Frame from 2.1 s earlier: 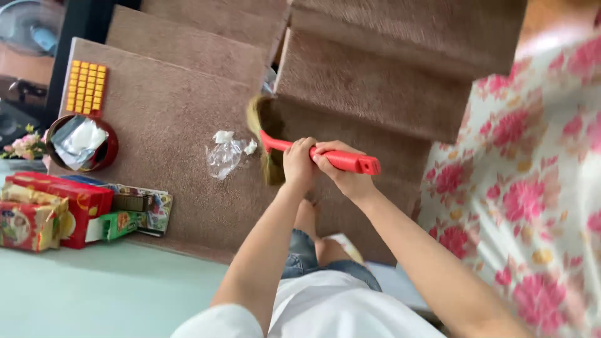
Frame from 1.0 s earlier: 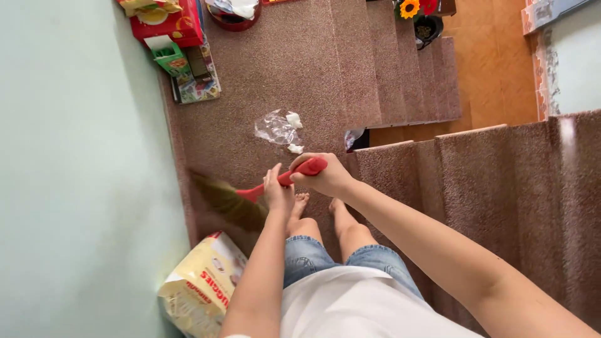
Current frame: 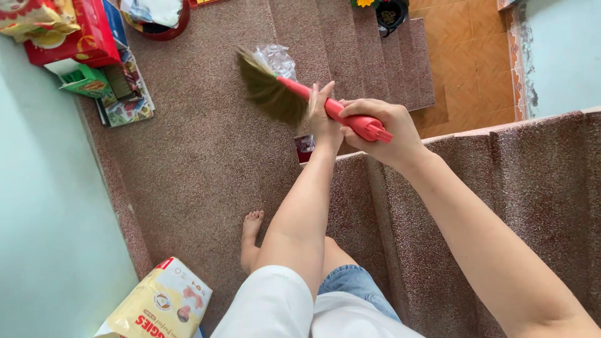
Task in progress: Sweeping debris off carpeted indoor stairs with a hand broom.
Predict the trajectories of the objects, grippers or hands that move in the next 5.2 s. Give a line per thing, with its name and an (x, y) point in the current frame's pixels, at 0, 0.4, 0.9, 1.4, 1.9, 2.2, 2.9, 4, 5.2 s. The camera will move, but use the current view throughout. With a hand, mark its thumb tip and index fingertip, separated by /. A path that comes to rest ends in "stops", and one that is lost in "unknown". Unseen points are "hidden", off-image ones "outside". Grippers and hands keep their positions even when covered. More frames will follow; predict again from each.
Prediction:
grass broom with red handle: (291, 86) (314, 71) (278, 141) (188, 314) (259, 242) (258, 242) outside (263, 243) (145, 142)
clear plastic wrapper: (276, 60) (295, 48) stops
crumpled white tissue: (264, 107) (278, 94) (293, 81) stops
left hand: (340, 102)/(333, 84) (365, 93)/(360, 70) (355, 131)/(350, 126) (234, 252)/(231, 252) (303, 219)/(298, 208) (313, 204)/(310, 199) (340, 315)/(344, 308) (288, 264)/(292, 260) (205, 144)/(205, 136)
right hand: (344, 135)/(342, 113) (369, 122)/(373, 98) (377, 167)/(379, 154) (231, 277)/(230, 268) (292, 289)/(285, 273) (304, 273)/(309, 260) outside (275, 290)/(283, 287) (158, 163)/(154, 149)

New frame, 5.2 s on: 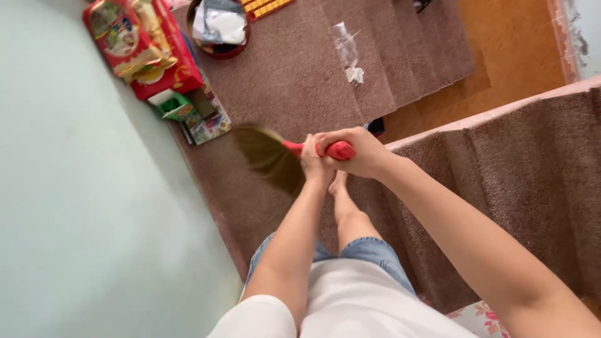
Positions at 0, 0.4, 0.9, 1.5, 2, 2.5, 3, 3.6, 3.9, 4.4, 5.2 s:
grass broom with red handle: (293, 148) (398, 61) (269, 60) outside outside outside outside outside outside outside (407, 3)
left hand: (329, 143)/(328, 136) (397, 75)/(410, 84) (324, 58)/(318, 54) (374, 25)/(370, 11) outside outside outside outside outside (478, 6)/outside (378, 53)/(386, 56)
right hand: (327, 162)/(321, 151) (419, 106)/(419, 87) (342, 48)/(335, 35) outside outside outside outside outside outside outside (402, 26)/(406, 24)

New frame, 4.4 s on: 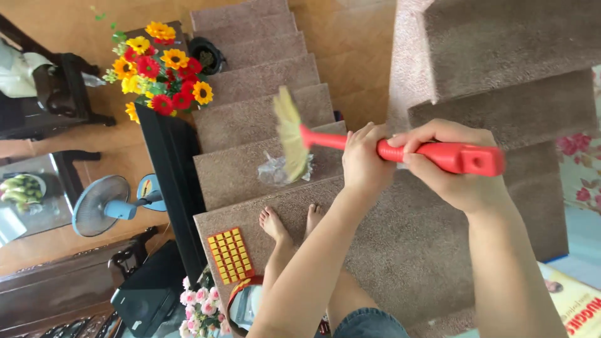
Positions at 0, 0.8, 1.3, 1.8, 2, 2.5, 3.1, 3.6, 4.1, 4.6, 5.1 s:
grass broom with red handle: (319, 139) (320, 175) (282, 149) (243, 177) (255, 159) (269, 113) (284, 123) (366, 106) (346, 97) (340, 129) (305, 165)
clear plastic wrapper: (273, 170) (273, 170) (273, 170) (236, 174) (244, 158) (257, 107) stops
crumpled white tissue: (306, 173) (306, 173) (306, 173) (295, 148) (291, 137) (279, 109) stops
crumpled white tissue: (298, 164) (298, 164) (298, 164) (292, 144) (290, 136) (284, 114) stops
left hand: (391, 149)/(389, 134) (357, 203)/(361, 194) (348, 142)/(339, 126) (270, 159)/(267, 156) (294, 147)/(288, 137) (321, 105)/(312, 94) (311, 126)/(306, 117) (376, 110)/(361, 105) (382, 104)/(379, 96) (364, 130)/(356, 120) (336, 143)/(327, 134)
right hand: (407, 155)/(407, 150) (372, 212)/(371, 207) (362, 144)/(366, 126) (251, 164)/(252, 160) (275, 150)/(275, 147) (313, 98)/(316, 91) (306, 131)/(307, 126) (379, 88)/(380, 81) (404, 111)/(407, 106) (378, 132)/(379, 128) (346, 122)/(347, 117)

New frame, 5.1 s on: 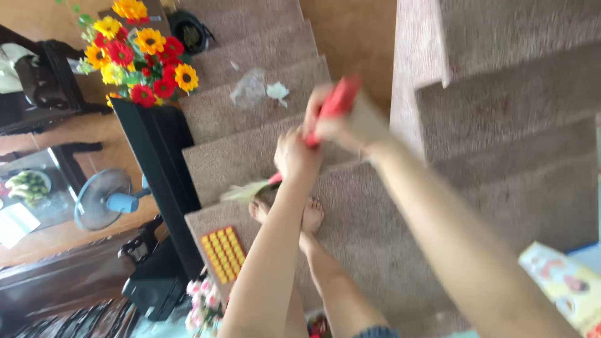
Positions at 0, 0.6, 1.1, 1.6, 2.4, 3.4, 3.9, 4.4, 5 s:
grass broom with red handle: (276, 178) (188, 177) (120, 100) (171, 104) (198, 90) (229, 36) (272, 12) outside outside
clear plastic wrapper: (249, 88) (249, 88) (249, 88) (249, 88) (249, 88) (249, 88) (279, 56) (277, 46) (277, 46)
left hand: (320, 143)/(309, 133) (249, 145)/(241, 138) (188, 80)/(178, 77) (218, 118)/(221, 112) (239, 114)/(241, 109) (291, 9)/outside (304, 17)/(298, 4) outside outside
right hand: (317, 131)/(316, 126) (212, 145)/(212, 139) (122, 68)/(123, 62) (202, 107)/(200, 100) (232, 93)/(228, 85) outside outside outside outside

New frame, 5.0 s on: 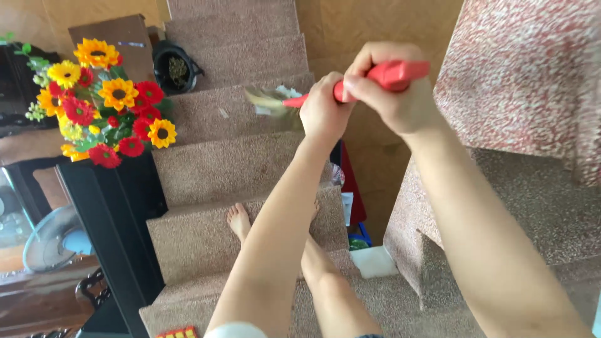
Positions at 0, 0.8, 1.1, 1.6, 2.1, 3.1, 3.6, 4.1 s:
grass broom with red handle: (296, 101) (276, 120) (288, 187) (207, 166) (142, 150) (142, 113) (207, 93) (193, 63)
left hand: (355, 95)/(346, 84) (336, 105)/(326, 98) (332, 146)/(320, 143) (282, 143)/(271, 137) (218, 145)/(213, 137) (211, 117)/(212, 109) (252, 104)/(255, 94) (255, 85)/(251, 74)
right hand: (349, 82)/(357, 88) (332, 110)/(339, 114) (308, 140)/(314, 138) (247, 157)/(253, 160) (163, 186)/(170, 183) (193, 100)/(200, 98) (247, 84)/(245, 80) (262, 68)/(260, 64)

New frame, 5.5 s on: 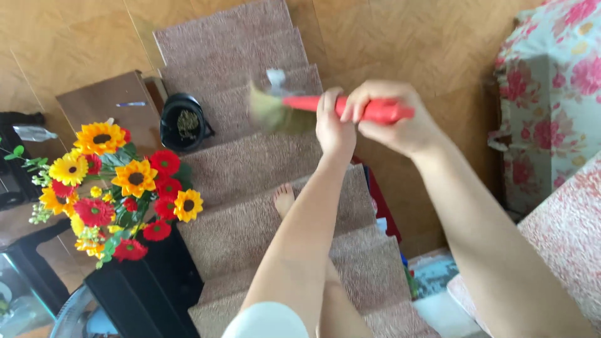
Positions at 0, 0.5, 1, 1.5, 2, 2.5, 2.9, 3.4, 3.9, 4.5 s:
grass broom with red handle: (302, 103) (343, 157) (375, 101) (360, 81) (313, 151) (370, 130) (361, 74) (256, 45) (176, 40) (189, 57)
clear plastic wrapper: (278, 90) (295, 36) stops
crumpled white tissue: (275, 76) (261, 58) stops
left hand: (349, 113)/(341, 96) (404, 132)/(396, 114) (434, 85)/(426, 70) (387, 100)/(381, 83) (334, 132)/(323, 123) (405, 106)/(388, 89) (397, 77)/(388, 71) (292, 46)/(290, 38) (212, 100)/(201, 88) (200, 153)/(195, 157)
right hand: (361, 126)/(363, 122) (439, 106)/(443, 99) (489, 46)/(489, 58) (423, 97)/(428, 99) (350, 114)/(352, 114) (439, 63)/(441, 66) (425, 62)/(425, 62) (297, 39)/(293, 15) (175, 51)/(168, 37) (212, 89)/(210, 91)

